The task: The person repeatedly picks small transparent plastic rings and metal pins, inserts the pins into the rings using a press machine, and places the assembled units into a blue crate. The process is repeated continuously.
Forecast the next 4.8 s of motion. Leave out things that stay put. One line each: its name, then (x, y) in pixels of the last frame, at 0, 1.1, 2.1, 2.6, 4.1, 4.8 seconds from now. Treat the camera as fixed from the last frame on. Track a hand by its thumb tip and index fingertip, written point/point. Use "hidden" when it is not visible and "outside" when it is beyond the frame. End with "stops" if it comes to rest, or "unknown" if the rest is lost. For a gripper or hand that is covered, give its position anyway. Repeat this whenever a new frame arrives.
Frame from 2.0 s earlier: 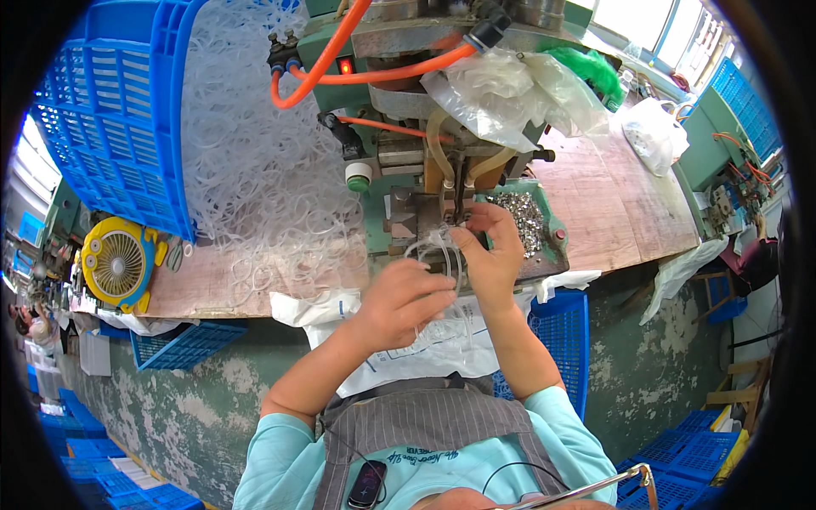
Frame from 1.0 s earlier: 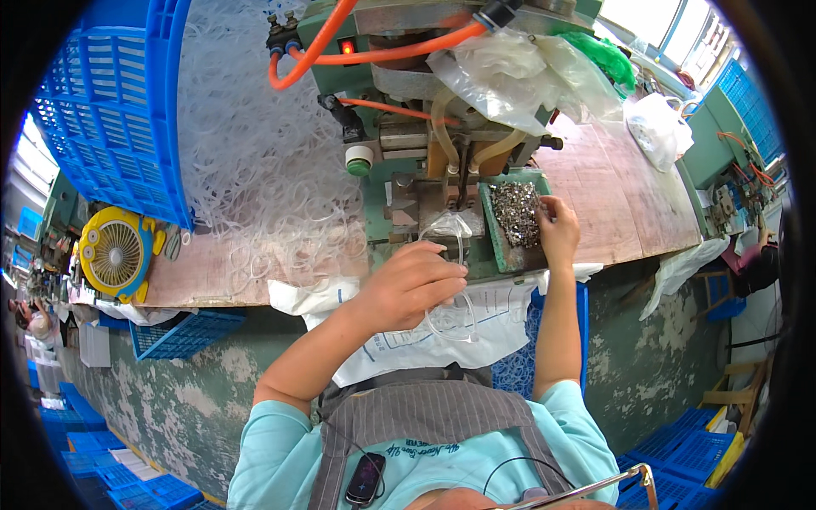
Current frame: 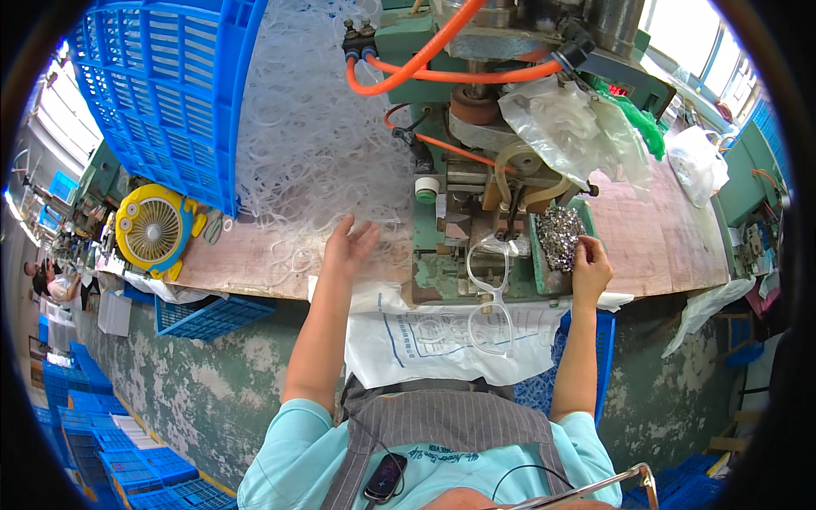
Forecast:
clear plastic eyeglass frame: hidden (473, 281) (491, 290) (493, 295) (489, 293) hidden
left hand: (348, 218)/(357, 219) (484, 312)/(497, 295) (494, 316)/(508, 303) (490, 310)/(505, 296) (351, 208)/(320, 207) (338, 256)/(313, 247)
right hand: (581, 243)/(582, 238) (509, 240)/(526, 223) (561, 222)/(574, 211) (567, 240)/(573, 239) (550, 233)/(552, 228) (504, 234)/(525, 210)

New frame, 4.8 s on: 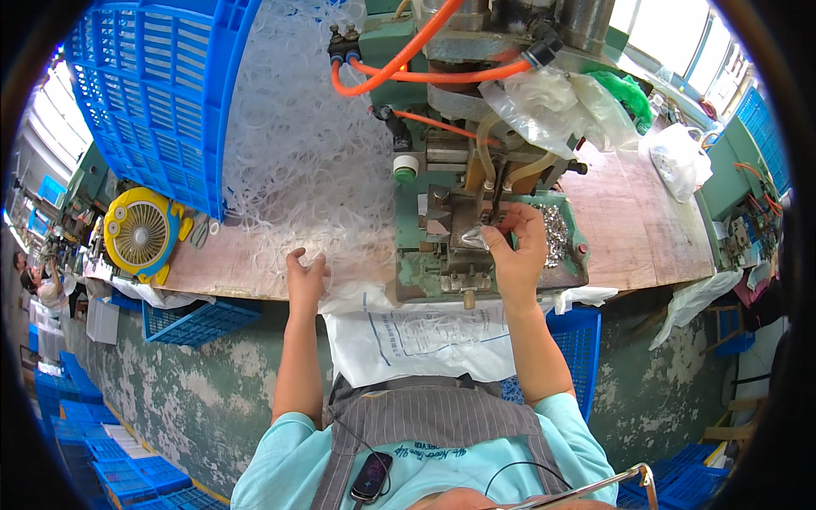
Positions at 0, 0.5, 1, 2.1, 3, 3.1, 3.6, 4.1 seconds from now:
clear plastic eyeglass frame: (310, 251) (316, 223) (429, 176) (477, 287) (477, 287) (477, 287) (477, 287) hidden
clear plastic eyeglass frame: hidden hidden hidden hidden (386, 292) (422, 272) (461, 279) (474, 290)
left hand: (323, 257)/(298, 249) (304, 225)/(304, 228) (428, 204)/(441, 195) (433, 343)/(444, 336) (389, 284)/(392, 281) (430, 280)/(430, 265) (469, 319)/(477, 298) (478, 313)/(487, 292)
right hand: (484, 230)/(504, 207) (483, 230)/(503, 204) (479, 228)/(502, 203) (548, 234)/(552, 234) (536, 235)/(537, 226) (521, 236)/(525, 224) (483, 233)/(503, 210) (558, 229)/(567, 219)

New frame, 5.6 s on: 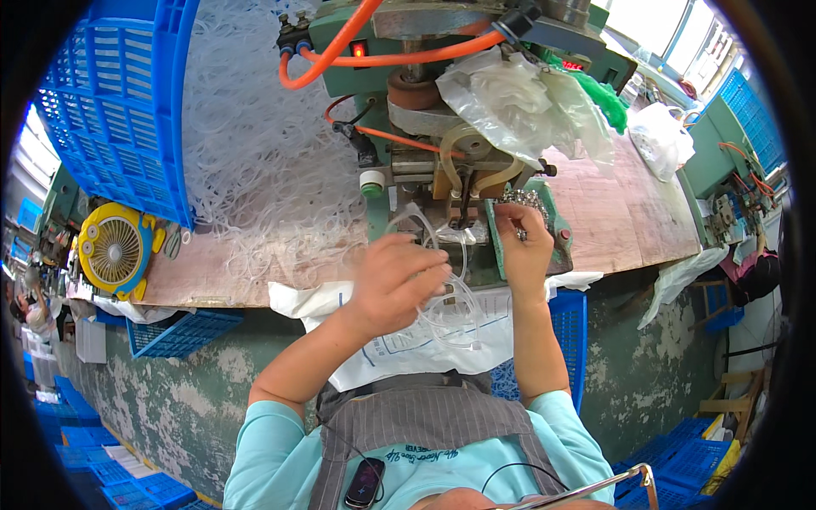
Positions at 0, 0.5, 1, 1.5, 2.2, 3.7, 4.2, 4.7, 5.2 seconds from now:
clear plastic eyeglass frame: (430, 264) (430, 273) (454, 284) (468, 283) (470, 276) hidden hidden hidden hidden
left hand: (439, 283)/(446, 271) (450, 303)/(455, 281) (459, 311)/(469, 293) (456, 305)/(465, 286) (277, 216)/(272, 214) (455, 307)/(467, 292) (436, 297)/(444, 276) (257, 274)/(246, 278) (281, 260)/(264, 254)
right hand: (500, 219)/(501, 208) (463, 238)/(480, 213) (518, 207)/(533, 191) (532, 225)/(538, 226) (540, 224)/(540, 219) (537, 210)/(546, 201) (537, 224)/(540, 223) (541, 225)/(542, 221) (538, 223)/(539, 216)

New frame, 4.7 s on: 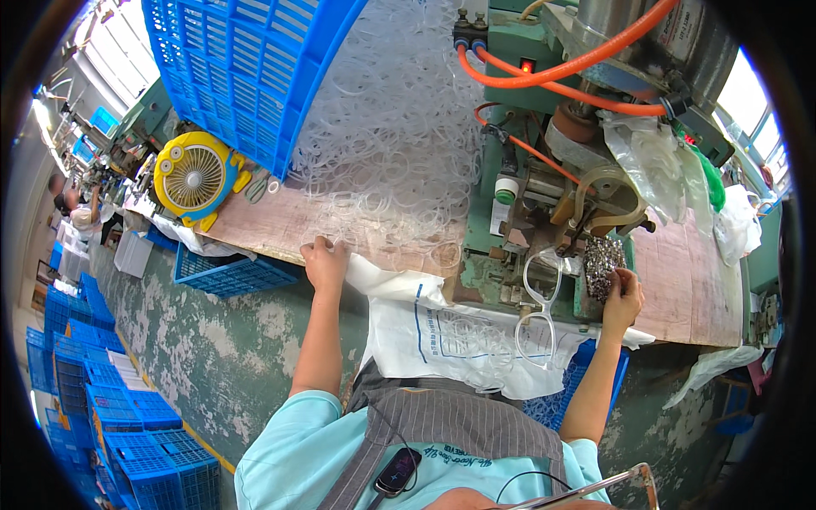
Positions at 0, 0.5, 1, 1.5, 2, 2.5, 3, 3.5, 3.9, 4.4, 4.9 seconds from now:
clear plastic eyeglass frame: hidden hidden (392, 202) (499, 249) (532, 308) (533, 306) (533, 306) (533, 306) (533, 306) hidden hidden
clear plastic eyeglass frame: hidden hidden hidden hidden hidden hidden (396, 209) (386, 211) (379, 225) (531, 303) (533, 306)
left hand: (338, 242)/(326, 242) (366, 236)/(351, 225) (392, 206)/(394, 194) (500, 283)/(514, 273) (533, 326)/(551, 313) (422, 221)/(417, 216) (415, 215)/(406, 212) (400, 209)/(394, 198) (388, 211)/(393, 216) (524, 321)/(547, 317) (531, 322)/(550, 312)
right hand: (616, 275)/(618, 272) (615, 272)/(617, 266) (561, 267)/(576, 254) (559, 250)/(580, 232) (599, 275)/(604, 274) (614, 270)/(615, 271) (609, 274)/(613, 273) (594, 263)/(597, 256) (559, 256)/(578, 240) (603, 251)/(618, 239) (604, 275)/(611, 273)

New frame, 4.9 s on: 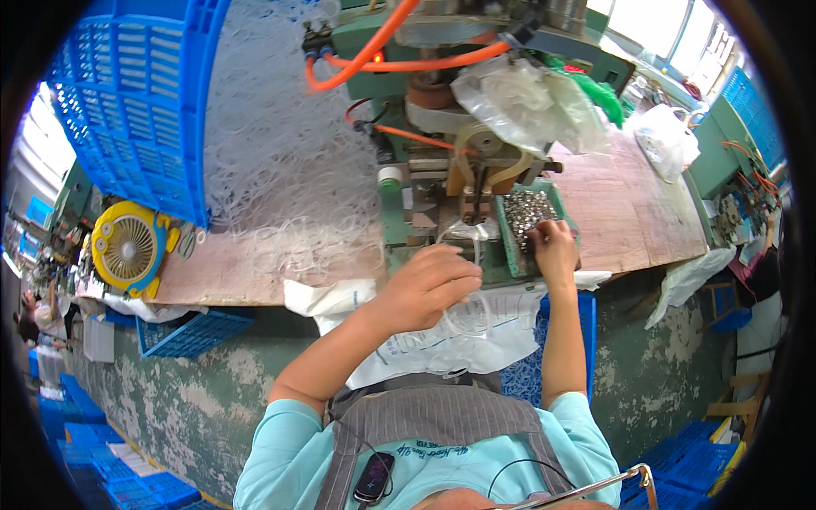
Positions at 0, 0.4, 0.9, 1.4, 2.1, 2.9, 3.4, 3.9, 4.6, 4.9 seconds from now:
clear plastic eyeglass frame: hidden hidden hidden (416, 253) (444, 245) (466, 278) stops
left hand: (465, 298)/(478, 282) (352, 257)/(352, 241) (325, 254)/(318, 249) (409, 247)/(411, 237) (456, 273)/(459, 258) (467, 299)/(476, 285) (382, 226)/(383, 215) (334, 206)/(334, 202) (457, 281)/(461, 264) (464, 302)/(469, 279)
right hand: (537, 230)/(544, 225) (546, 224)/(547, 220) (547, 225)/(551, 221) (501, 227)/(501, 215) (469, 220)/(496, 187) (543, 221)/(552, 210) (542, 223)/(545, 222) (542, 225)/(542, 220) (492, 232)/(498, 219) (473, 230)/(491, 204)

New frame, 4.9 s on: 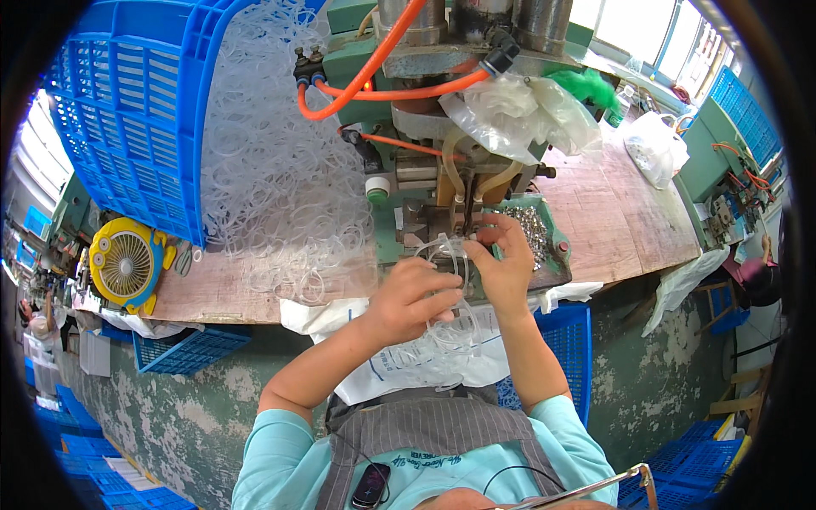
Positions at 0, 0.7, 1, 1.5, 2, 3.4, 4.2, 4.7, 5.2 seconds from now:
clear plastic eyeglass frame: (439, 288) (378, 198) (384, 200) (387, 198) (382, 206) (456, 296) stops
left hand: (455, 319)/(460, 296) (378, 202)/(384, 192) (379, 205)/(389, 197) (382, 202)/(389, 199) (379, 206)/(384, 200) (463, 321)/(468, 300) (363, 286)/(362, 273) (310, 247)/(311, 246) (429, 288)/(434, 276)
right hand: (463, 248)/(481, 222) (447, 253)/(457, 236) (433, 262)/(438, 252) (443, 261)/(448, 256) (503, 228)/(506, 221) (495, 224)/(509, 205) (540, 238)/(538, 232) (540, 239)/(540, 237) (503, 235)/(505, 225)

